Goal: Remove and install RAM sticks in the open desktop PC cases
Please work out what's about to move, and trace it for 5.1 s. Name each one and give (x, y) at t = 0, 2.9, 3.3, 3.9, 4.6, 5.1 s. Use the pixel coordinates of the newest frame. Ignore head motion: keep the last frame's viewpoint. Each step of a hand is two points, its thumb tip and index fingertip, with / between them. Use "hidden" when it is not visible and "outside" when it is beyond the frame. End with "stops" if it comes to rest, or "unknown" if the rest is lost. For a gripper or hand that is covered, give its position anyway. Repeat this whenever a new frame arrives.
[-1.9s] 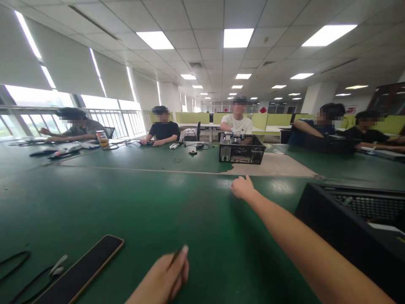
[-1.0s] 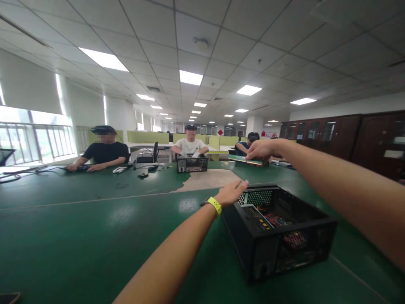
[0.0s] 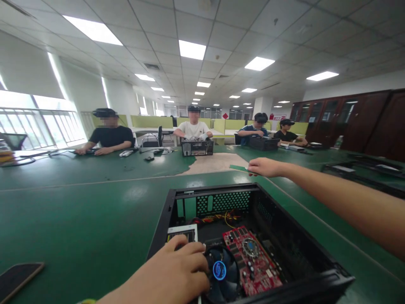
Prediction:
green RAM stick: (240, 169) (178, 270) hidden hidden hidden hidden
black PC case with dark fan and flat red card: (240, 249) (173, 244) outside (147, 281) (181, 196) (178, 175)
left hand: (207, 303)/(206, 301) (164, 288)/(166, 282) outside outside/(145, 259) (178, 208)/(177, 191) (173, 180)/(173, 170)
right hand: (247, 169)/(251, 175) outside/(184, 298) outside/(184, 291) outside/(174, 255) (192, 206)/(191, 190) (182, 178)/(183, 169)

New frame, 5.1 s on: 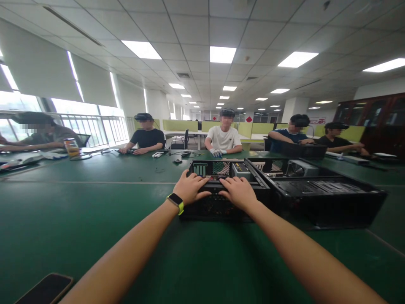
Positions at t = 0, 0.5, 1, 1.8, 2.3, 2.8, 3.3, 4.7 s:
black PC case with dark fan and flat red card: (221, 191) (216, 173) (227, 160) stops
black PC case with drive cage and upright red card: (316, 194) (296, 187) (298, 186) (306, 237) outside outside stops
left hand: (211, 193)/(210, 179) (204, 169)/(198, 160) (220, 226)/(220, 206) (246, 214)/(239, 192) (306, 292)/(281, 272) outside unknown
right hand: (220, 191)/(221, 179) (253, 174)/(260, 164) (269, 170)/(273, 170) unknown

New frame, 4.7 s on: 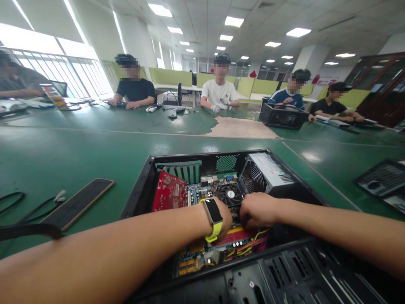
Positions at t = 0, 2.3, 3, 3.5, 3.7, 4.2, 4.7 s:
black PC case with drive cage and upright red card: (225, 228) (253, 177) (231, 120) (214, 104) stops
black PC case with teal fan: hidden (317, 166) (317, 166) (313, 176) (310, 173) (303, 174) (239, 203)
left hand: (222, 245)/(220, 234) (188, 221)/(191, 211) (208, 135)/(202, 127) (215, 155)/(215, 147) (217, 156)/(218, 147) (230, 150)/(232, 137) (254, 167)/(260, 162)
right hand: (248, 227)/(244, 223) (274, 219)/(269, 193) (235, 125)/(242, 120) (268, 131)/(287, 125) (279, 143)/(289, 144) (286, 160)/(282, 157) (263, 263)/(252, 244)

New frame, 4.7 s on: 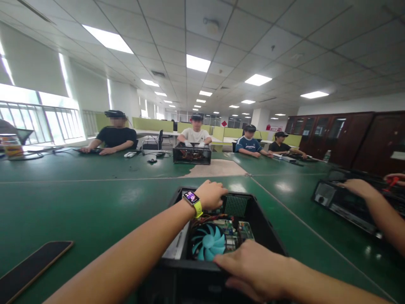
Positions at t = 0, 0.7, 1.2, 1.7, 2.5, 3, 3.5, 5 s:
black PC case with teal fan: (215, 241) (198, 258) (198, 258) (198, 258) (198, 258) (198, 258) (192, 265) (197, 169)
left hand: (222, 203)/(227, 198) (198, 249)/(203, 244) (194, 249)/(200, 241) (202, 238)/(197, 238) (197, 245)/(199, 240) (200, 247)/(194, 241) unknown
right hand: (231, 290)/(222, 275) (218, 262)/(214, 247) (223, 258)/(219, 246) (212, 233)/(210, 239) (215, 252)/(211, 245) (209, 254)/(210, 256) outside (195, 167)/(199, 168)

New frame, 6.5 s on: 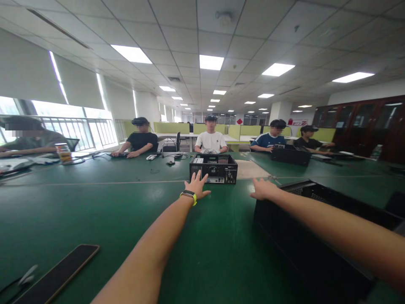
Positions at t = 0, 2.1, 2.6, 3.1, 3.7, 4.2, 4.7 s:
black PC case with dark fan and colored wires: (323, 236) outside outside outside outside outside outside
left hand: (211, 193)/(208, 175) (218, 260)/(217, 267) (228, 258)/(226, 261) (218, 256)/(218, 254) outside/(209, 288) outside outside/(184, 284)
right hand: (251, 197)/(255, 185) outside/(207, 292) unknown

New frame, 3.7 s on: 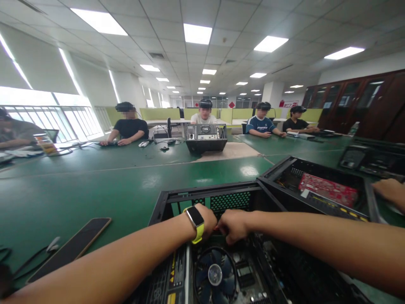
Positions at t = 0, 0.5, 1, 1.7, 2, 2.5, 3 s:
black PC case with dark fan and colored wires: (218, 253) (230, 254) (201, 230) (204, 149) (205, 143) stops
black PC case with large red card: (323, 193) (323, 193) (323, 193) (323, 193) (323, 193) (323, 193) (296, 182)
left hand: (201, 241)/(208, 230) (208, 257)/(206, 250) (191, 259)/(188, 223) (199, 161)/(198, 148) (201, 154)/(199, 142) (200, 157)/(200, 143) (209, 174)/(215, 161)
right hand: (230, 243)/(226, 237) (235, 258)/(236, 251) (208, 247)/(218, 235) (205, 150)/(210, 147) (206, 145)/(211, 142) (208, 145)/(215, 139) (264, 173)/(269, 165)

